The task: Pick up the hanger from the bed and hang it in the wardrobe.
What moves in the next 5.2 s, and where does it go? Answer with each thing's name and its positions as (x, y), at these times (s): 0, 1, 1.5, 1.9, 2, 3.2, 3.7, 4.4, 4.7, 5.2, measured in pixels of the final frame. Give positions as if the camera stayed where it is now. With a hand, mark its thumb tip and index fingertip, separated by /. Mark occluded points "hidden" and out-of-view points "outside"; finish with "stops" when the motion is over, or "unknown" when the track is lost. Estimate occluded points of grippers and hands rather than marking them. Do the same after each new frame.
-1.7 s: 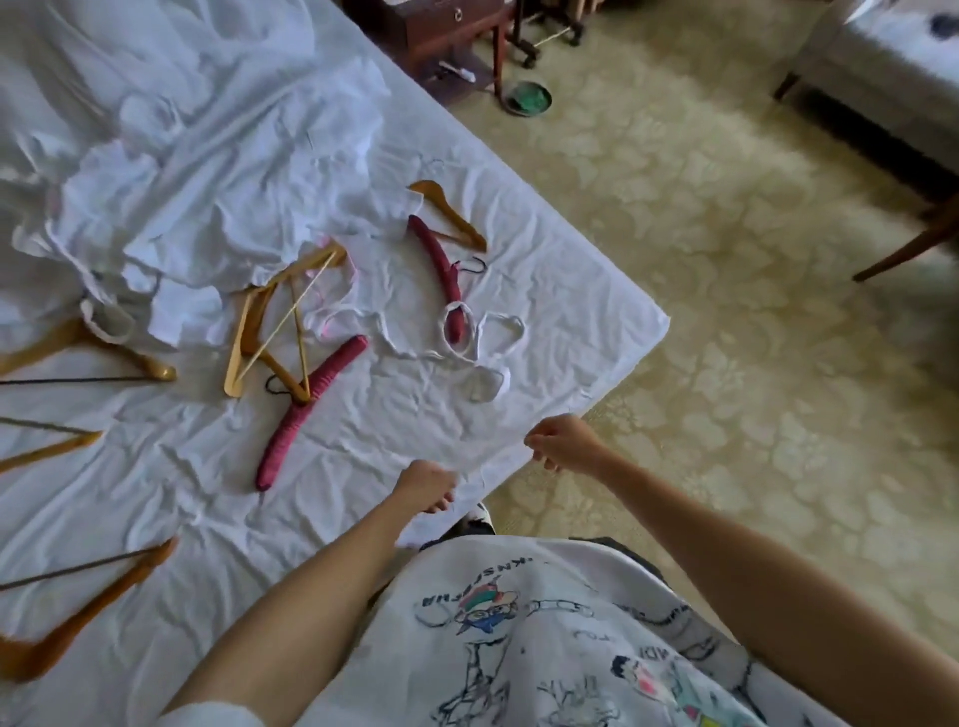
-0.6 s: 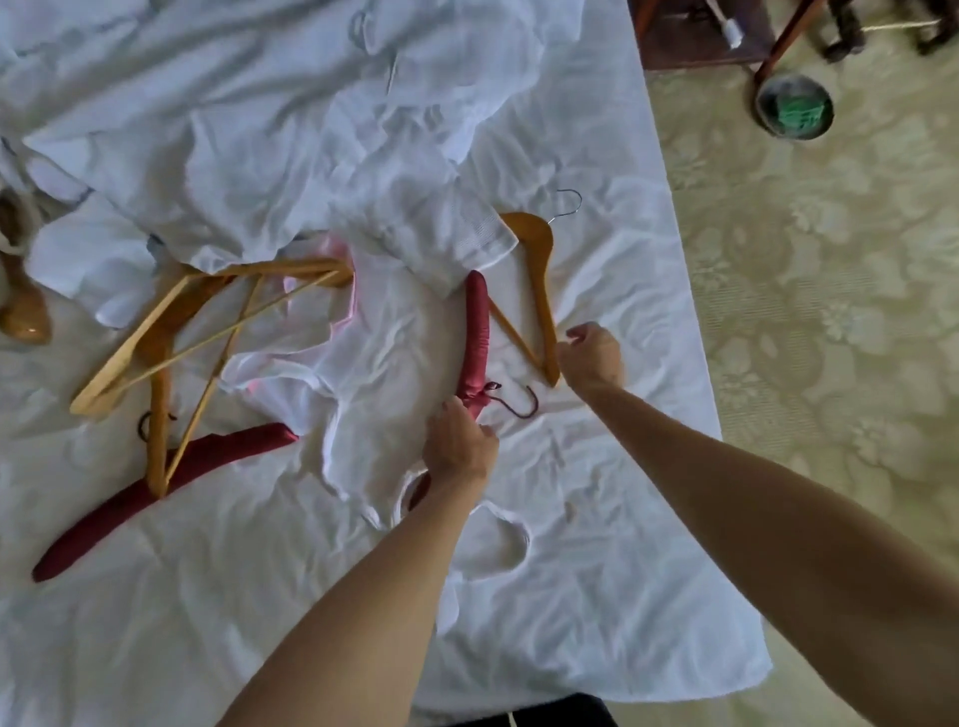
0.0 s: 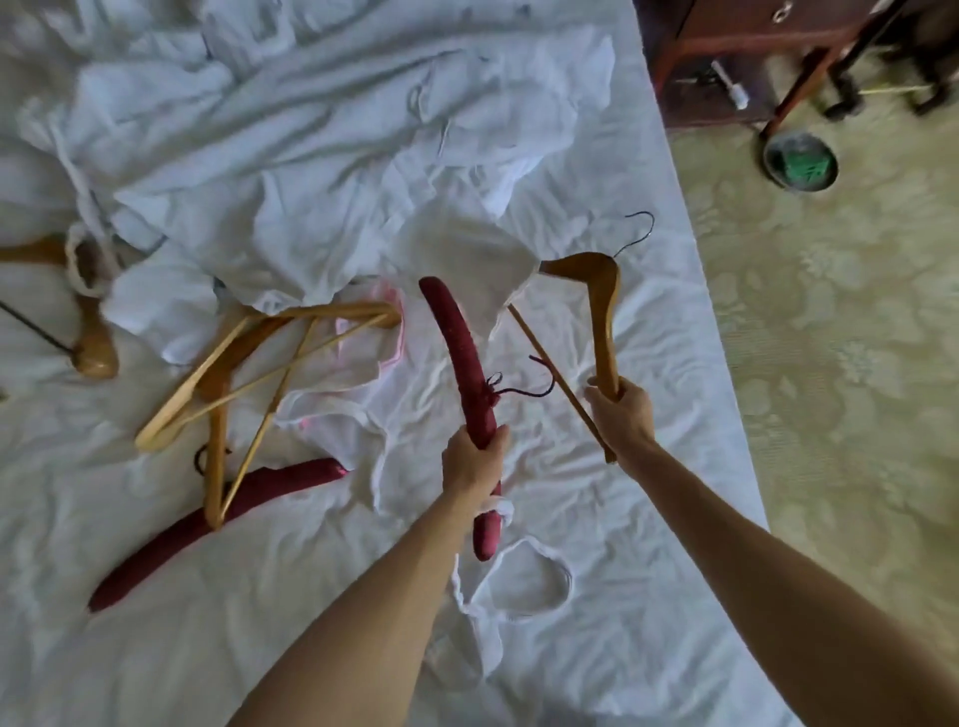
red padded hanger: (478, 408) (506, 387) outside outside outside hidden hidden hidden hidden hidden
slim wooden hanger: (598, 330) (660, 408) (322, 723) hidden hidden hidden hidden hidden hidden hidden
left hand: (504, 428)/(497, 443) (557, 419)/(555, 434) outside outside unknown
right hand: (589, 387)/(589, 389) (665, 481)/(661, 532) outside unknown

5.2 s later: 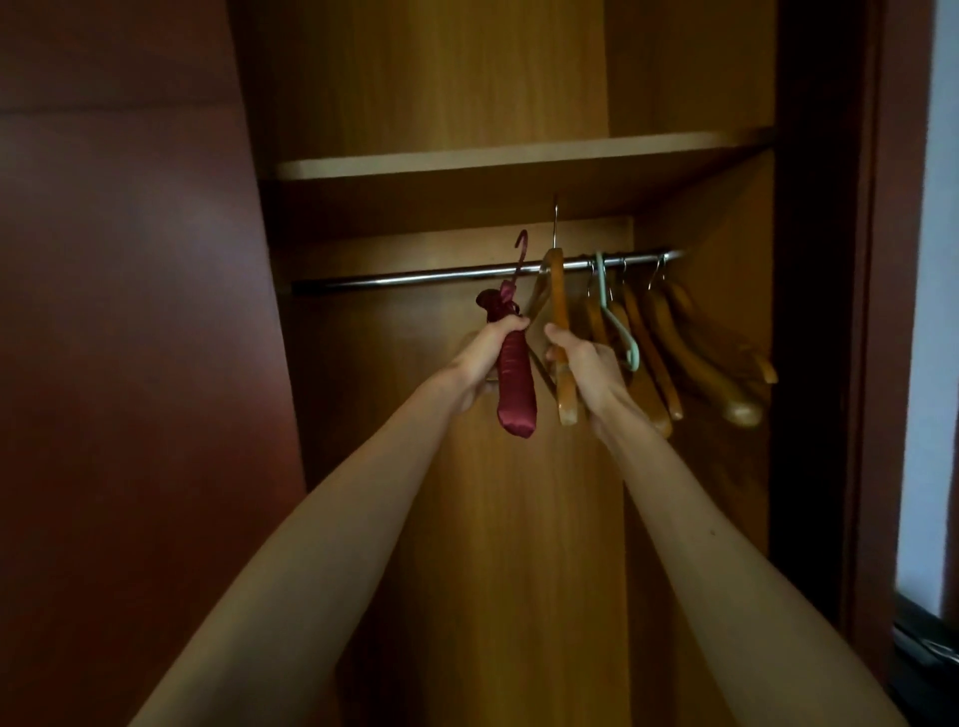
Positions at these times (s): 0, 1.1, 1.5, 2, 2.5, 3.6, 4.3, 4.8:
red padded hanger: (511, 357) (547, 339) (568, 342) (566, 333) hidden hidden hidden hidden
slim wooden hanger: (559, 322) (572, 360) (587, 367) (588, 371) hidden hidden hidden hidden
left hand: (530, 319)/(526, 339) (547, 304)/(551, 322) (567, 310)/(571, 332) (558, 442)/(567, 467) outside unknown
right hand: (551, 327)/(543, 353) (561, 360)/(551, 367) (577, 363)/(564, 378) (604, 472)/(593, 490) outside unknown

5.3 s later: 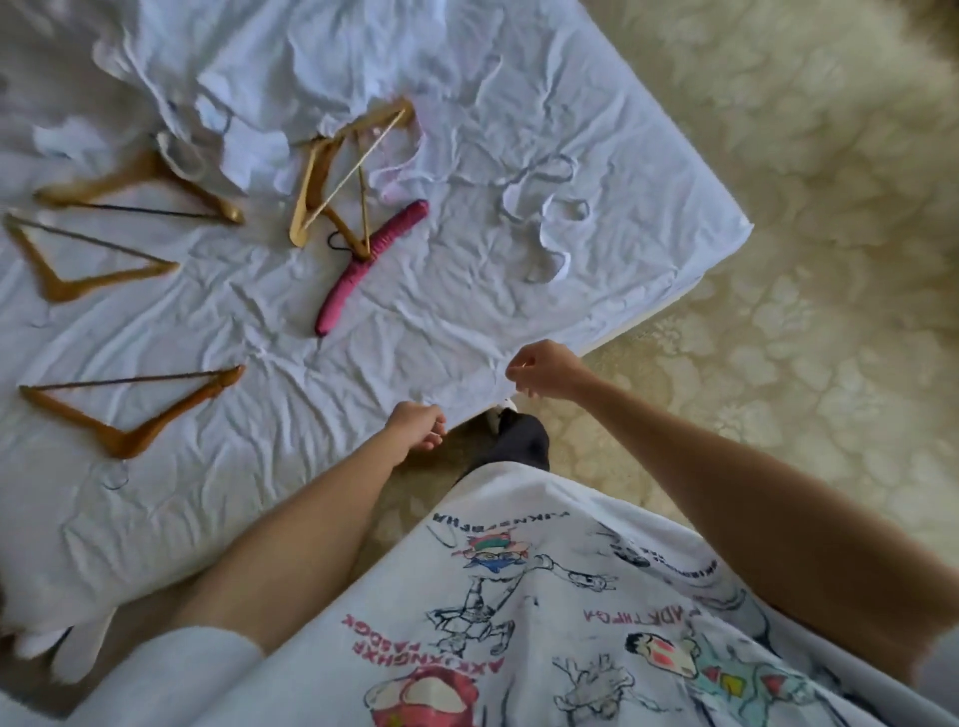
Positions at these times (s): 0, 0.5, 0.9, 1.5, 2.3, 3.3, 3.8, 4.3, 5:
pale wide-shouldered wooden hanger: (327, 153) (327, 153) (327, 153) (327, 153) (316, 149) (382, 166) (421, 128) (439, 68) (405, 80)
notched brown wooden hanger: (327, 198) (327, 198) (327, 198) (327, 198) (327, 198) (327, 198) (322, 201) (334, 152) (391, 133)
left hand: (438, 417)/(443, 424) (480, 258)/(490, 268) (448, 201)/(460, 210) (369, 209)/(381, 212) (375, 261)/(354, 264) (323, 269)/(317, 271) (331, 192)/(342, 210) (349, 142)/(353, 147) (375, 103)/(406, 109)
right hand: (515, 374)/(513, 377) (593, 240)/(594, 249) (515, 155)/(512, 160) (404, 157)/(406, 163) (351, 138)/(348, 136) (422, 152)/(423, 152) (446, 143)/(469, 140) (426, 72)/(443, 93) (390, 33)/(429, 62)

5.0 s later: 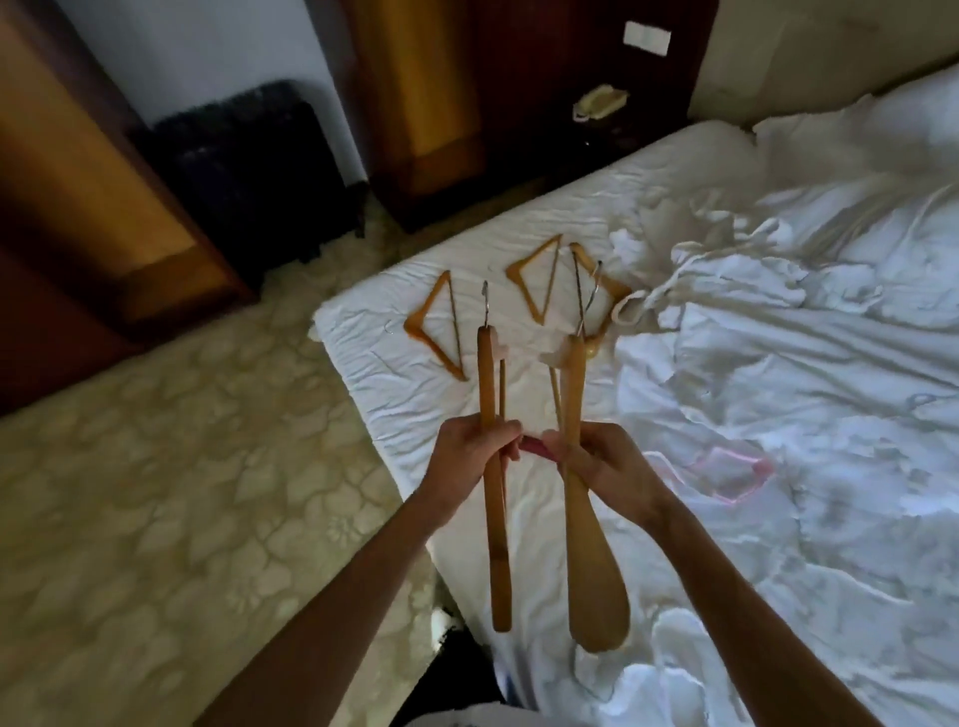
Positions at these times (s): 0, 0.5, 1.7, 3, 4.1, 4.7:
pale wide-shouldered wooden hanger: (577, 450) (168, 443) outside outside outside outside
notched brown wooden hanger: (491, 442) (126, 473) outside outside outside outside
left hand: (514, 426)/(518, 451) (144, 441)/(146, 473) outside outside outside outside
right hand: (544, 425)/(544, 462) (135, 432)/(168, 459) outside outside outside outside

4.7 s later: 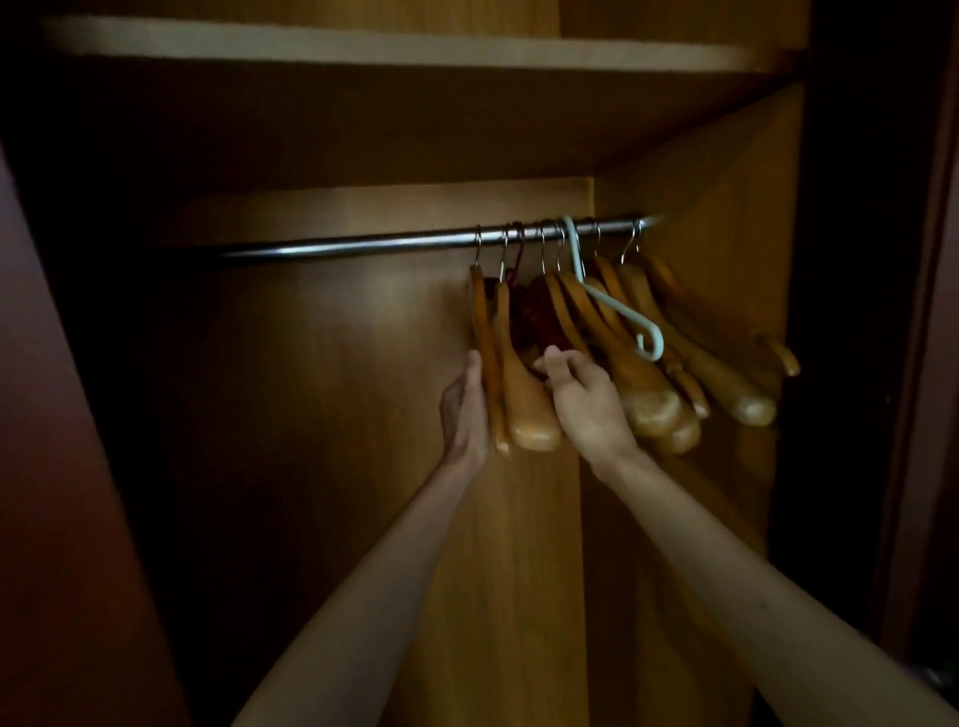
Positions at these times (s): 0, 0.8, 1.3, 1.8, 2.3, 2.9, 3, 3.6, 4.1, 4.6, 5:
left hand: (474, 355)/(504, 371) outside unknown
right hand: (554, 347)/(537, 367) outside unknown

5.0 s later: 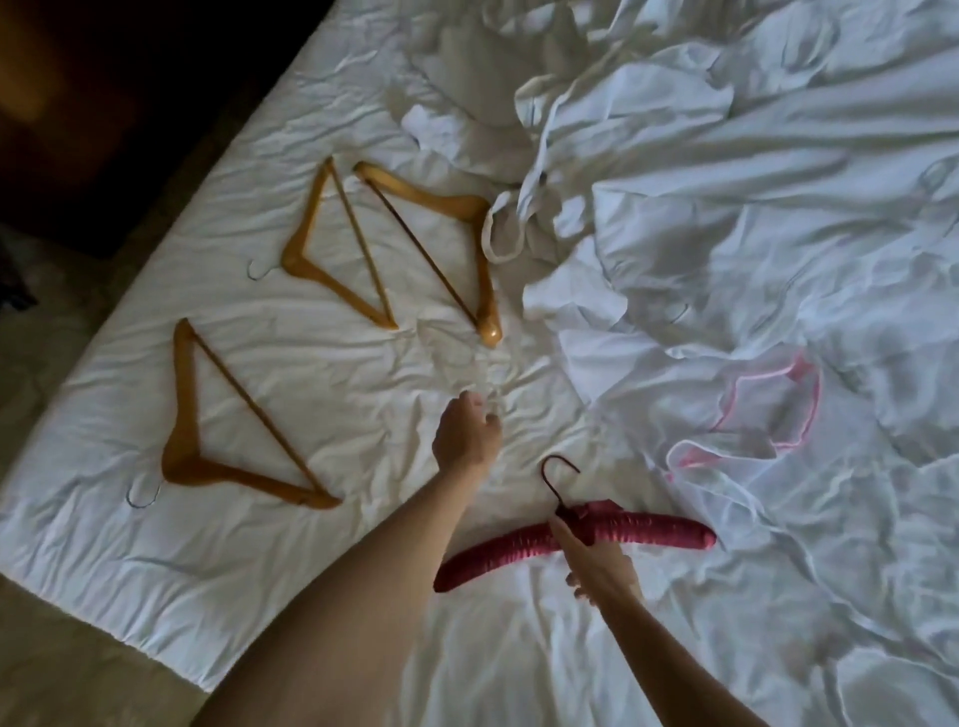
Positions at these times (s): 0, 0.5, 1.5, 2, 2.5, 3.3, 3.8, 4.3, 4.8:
red padded hanger: (577, 529) (570, 526) (640, 605) (704, 699) outside hidden hidden hidden hidden
wide-shouldered wooden hanger: (462, 222) (470, 224) (494, 400) (505, 539) outside hidden hidden hidden hidden
left hand: (488, 413)/(482, 405) (497, 340)/(483, 342) (494, 501)/(476, 494) (557, 581)/(557, 623) unknown
right hand: (550, 517)/(568, 564) (541, 509)/(542, 537) (609, 614)/(621, 617) (679, 719)/outside unknown

